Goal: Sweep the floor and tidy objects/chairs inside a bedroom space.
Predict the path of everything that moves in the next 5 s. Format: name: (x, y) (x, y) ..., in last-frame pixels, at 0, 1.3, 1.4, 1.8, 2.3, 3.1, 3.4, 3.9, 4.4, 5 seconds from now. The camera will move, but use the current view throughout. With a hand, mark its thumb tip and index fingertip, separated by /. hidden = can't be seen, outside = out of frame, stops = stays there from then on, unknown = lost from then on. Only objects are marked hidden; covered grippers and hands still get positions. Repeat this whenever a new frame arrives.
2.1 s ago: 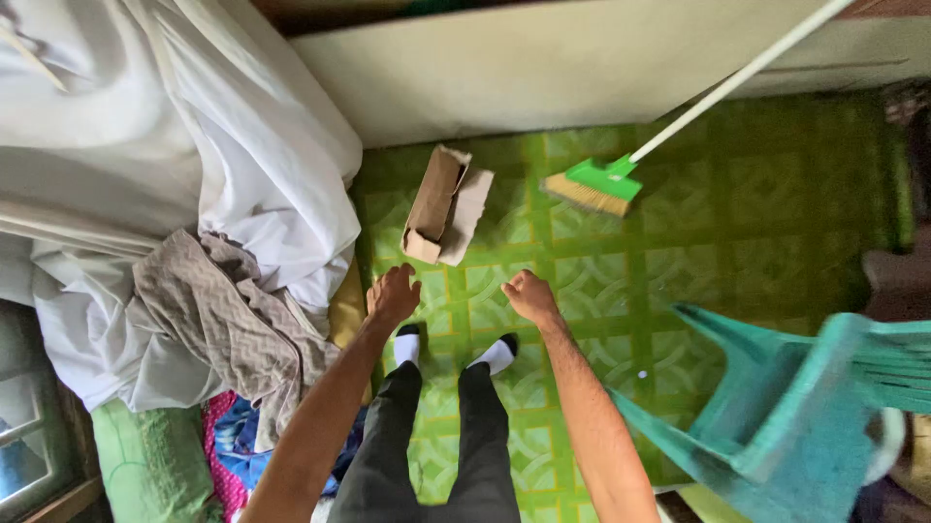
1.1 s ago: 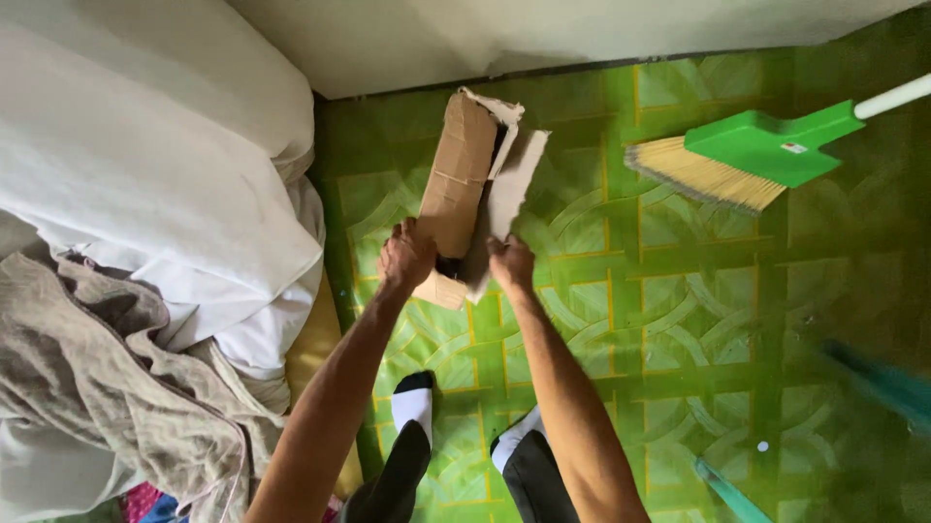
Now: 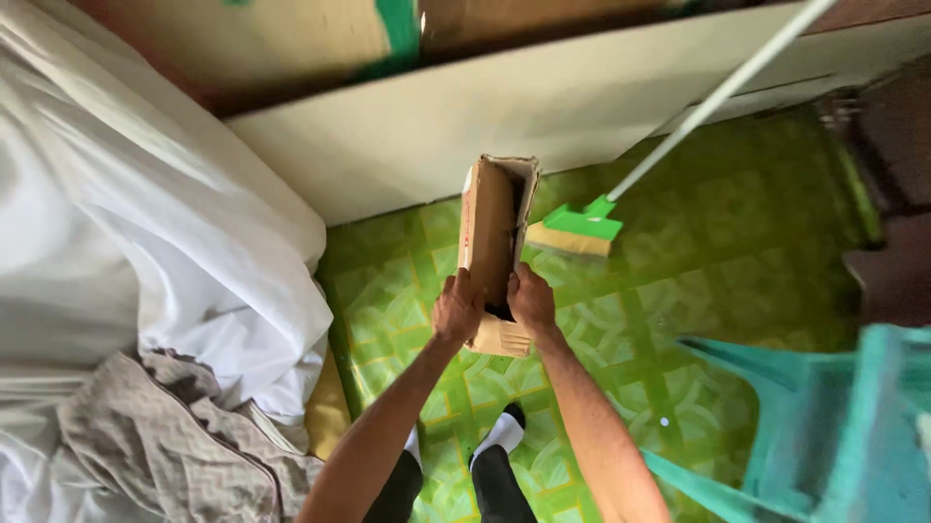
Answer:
torn brown cardboard box: (498, 247) outside outside outside outside outside outside outside outside outside
left hand: (484, 290)/(468, 276) outside outside outside outside outside outside outside outside outside
right hand: (511, 273)/(517, 275) outside outside outside outside outside outside outside outside outside

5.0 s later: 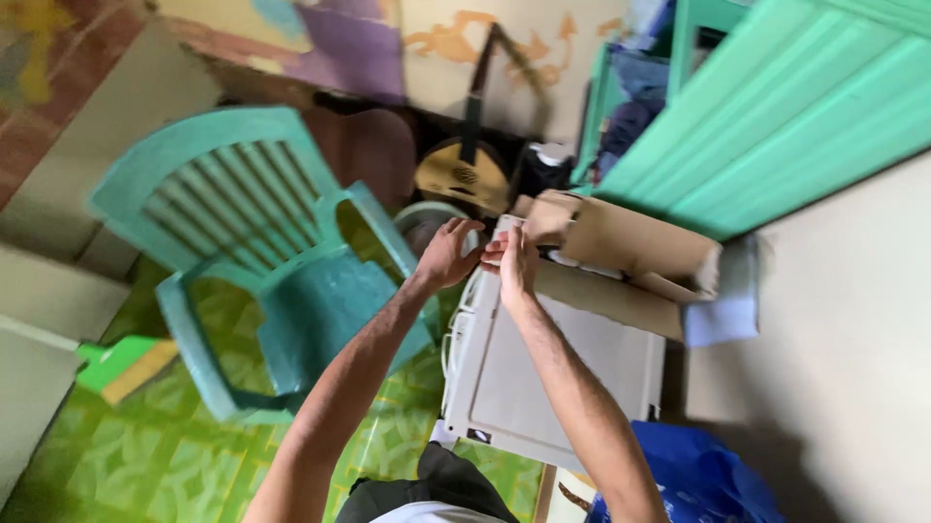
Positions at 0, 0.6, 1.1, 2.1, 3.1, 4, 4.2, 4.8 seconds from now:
green broom with white handle: (22, 330) (22, 330) (22, 330) (22, 330) outside outside outside outside
left hand: (480, 253)/(480, 224) (249, 335)/(228, 305) outside outside outside outside outside outside
right hand: (517, 224)/(499, 237) (275, 312)/(270, 280) (86, 486)/(53, 457) outside outside outside outside outside

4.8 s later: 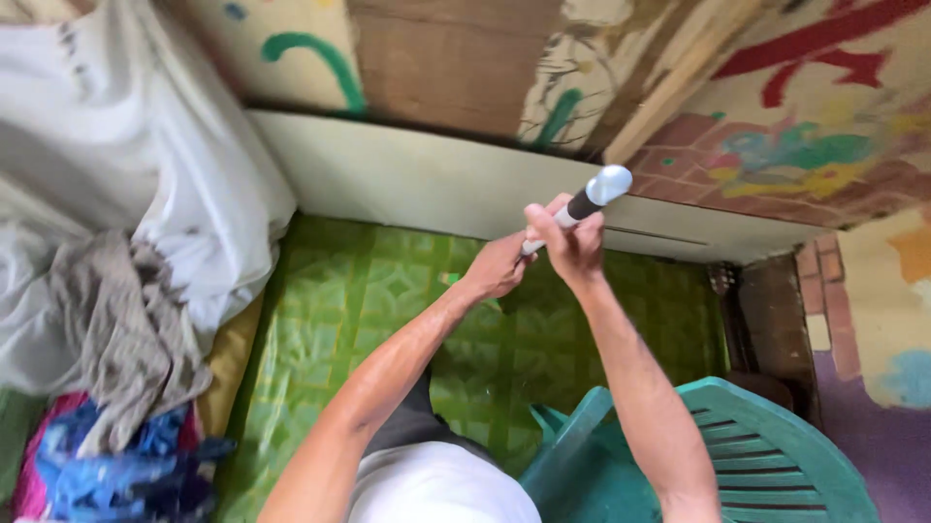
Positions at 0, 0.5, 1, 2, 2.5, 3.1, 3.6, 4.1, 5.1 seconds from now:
green broom with white handle: (521, 253) (411, 233) (323, 233) (292, 164) (219, 160) (148, 225) (135, 222) (129, 161) outside
left hand: (528, 255)/(536, 242) (415, 232)/(416, 234) (335, 228)/(338, 223) (304, 156)/(300, 147) (226, 140)/(220, 123) (156, 212)/(140, 206) (116, 188)/(87, 167) (122, 128)/(96, 104) outside
right hand: (534, 211)/(543, 226) (391, 219)/(406, 234) (256, 219)/(278, 224) (250, 148)/(268, 148) (161, 125)/(202, 136) (61, 178)/(92, 194) (21, 136)/(62, 160) outside/(13, 97) outside

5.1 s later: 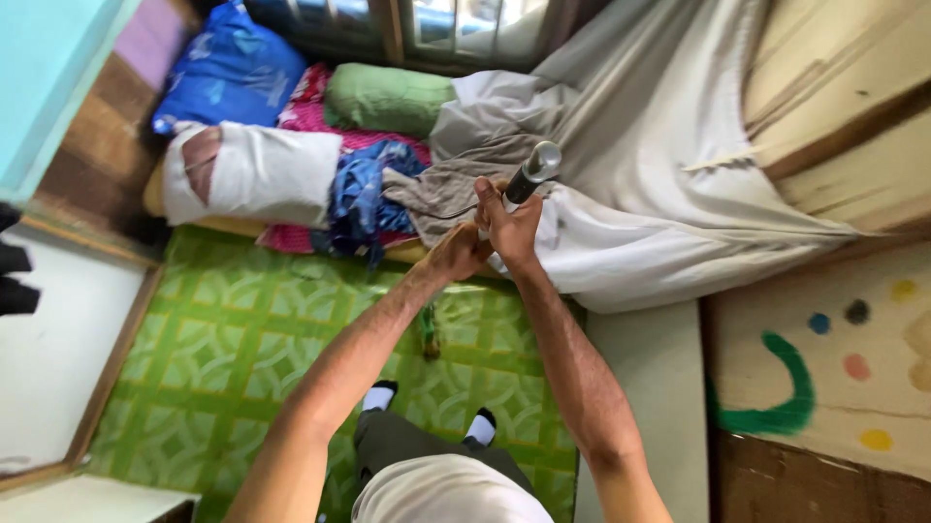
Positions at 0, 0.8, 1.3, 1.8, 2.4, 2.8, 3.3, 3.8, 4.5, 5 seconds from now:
green broom with white handle: (473, 250) (525, 241) (704, 303) (582, 276) (390, 273) (309, 290) (397, 258) (603, 321) (487, 280) (256, 301)
left hand: (492, 246)/(487, 245) (556, 232)/(548, 227) (740, 294)/(742, 270) (601, 270)/(601, 245) (406, 258)/(402, 234) (333, 274)/(331, 263) (422, 252)/(420, 252) (622, 320)/(620, 303) (500, 265)/(499, 247) (287, 286)/(278, 268)
right hand: (481, 180)/(488, 208) (565, 146)/(574, 175) (718, 236)/(721, 274) (567, 223)/(578, 241) (337, 223)/(368, 245) (263, 242)/(294, 264) (383, 170)/(397, 204) (579, 266)/(596, 287) (445, 225)/(471, 246) (171, 280)/(214, 286)

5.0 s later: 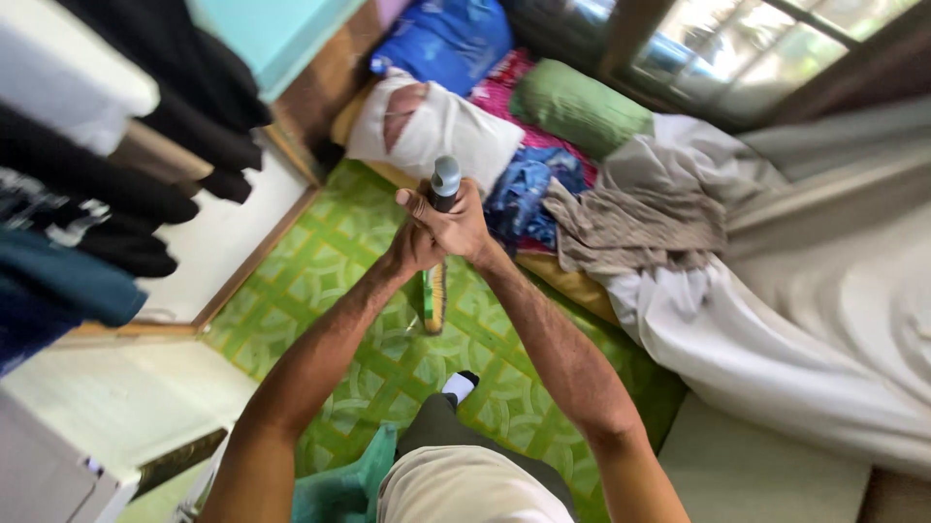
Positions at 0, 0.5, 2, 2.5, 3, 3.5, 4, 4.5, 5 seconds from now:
green broom with white handle: (435, 240) (345, 230) (339, 197) (326, 184) (479, 246) (530, 320) (413, 354) (334, 356) (430, 364)
left hand: (454, 234)/(454, 214) (371, 217)/(363, 205) (356, 178)/(344, 156) (370, 171)/(369, 174) (498, 216)/(502, 197) (533, 278)/(542, 271) (411, 290)/(416, 292) (374, 299)/(371, 280) (432, 306)/(444, 293)
right hand: (400, 197)/(424, 217) (316, 175)/(336, 197) (289, 151)/(313, 166) (295, 131)/(318, 159) (428, 139)/(464, 173) (466, 265)/(485, 280) (334, 329)/(382, 331) (272, 338)/(309, 351) (330, 319)/(357, 333)

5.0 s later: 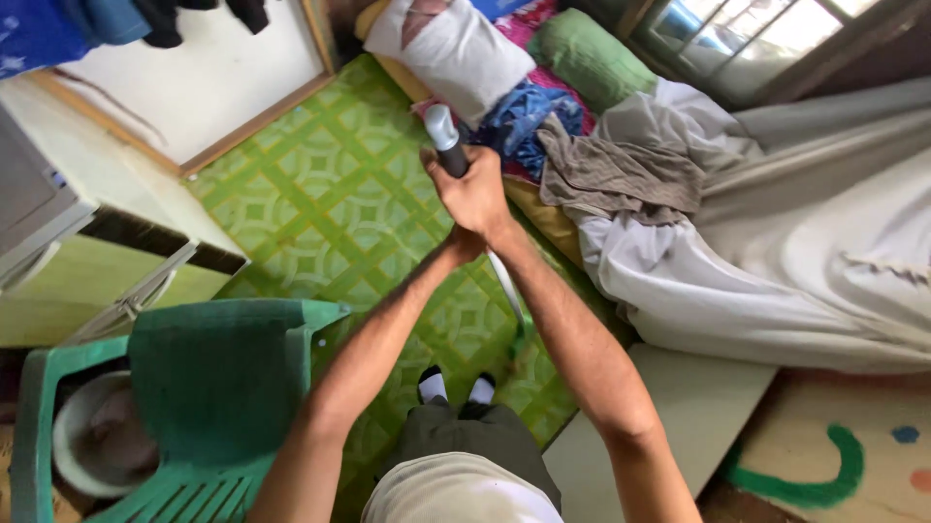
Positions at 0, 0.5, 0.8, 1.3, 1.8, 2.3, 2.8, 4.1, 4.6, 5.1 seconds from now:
green broom with white handle: (487, 250) (461, 250) (444, 222) (445, 219) (421, 274) (385, 357) (360, 443) (270, 349) (336, 387) (256, 286)
left hand: (494, 204)/(508, 196) (484, 222)/(483, 195) (468, 196)/(466, 158) (475, 205)/(466, 200) (439, 251)/(421, 247) (400, 310)/(386, 308) (368, 387)/(350, 390) (270, 292)/(262, 306) (335, 349)/(328, 357) (264, 245)/(255, 254)
right hand: (427, 159)/(446, 183) (420, 157)/(444, 188) (413, 144)/(443, 176) (450, 139)/(465, 152) (451, 140)/(452, 150) (373, 213)/(397, 218) (305, 302)/(337, 308) (83, 266)/(139, 241) (210, 357)/(230, 331) (128, 259)/(167, 223)

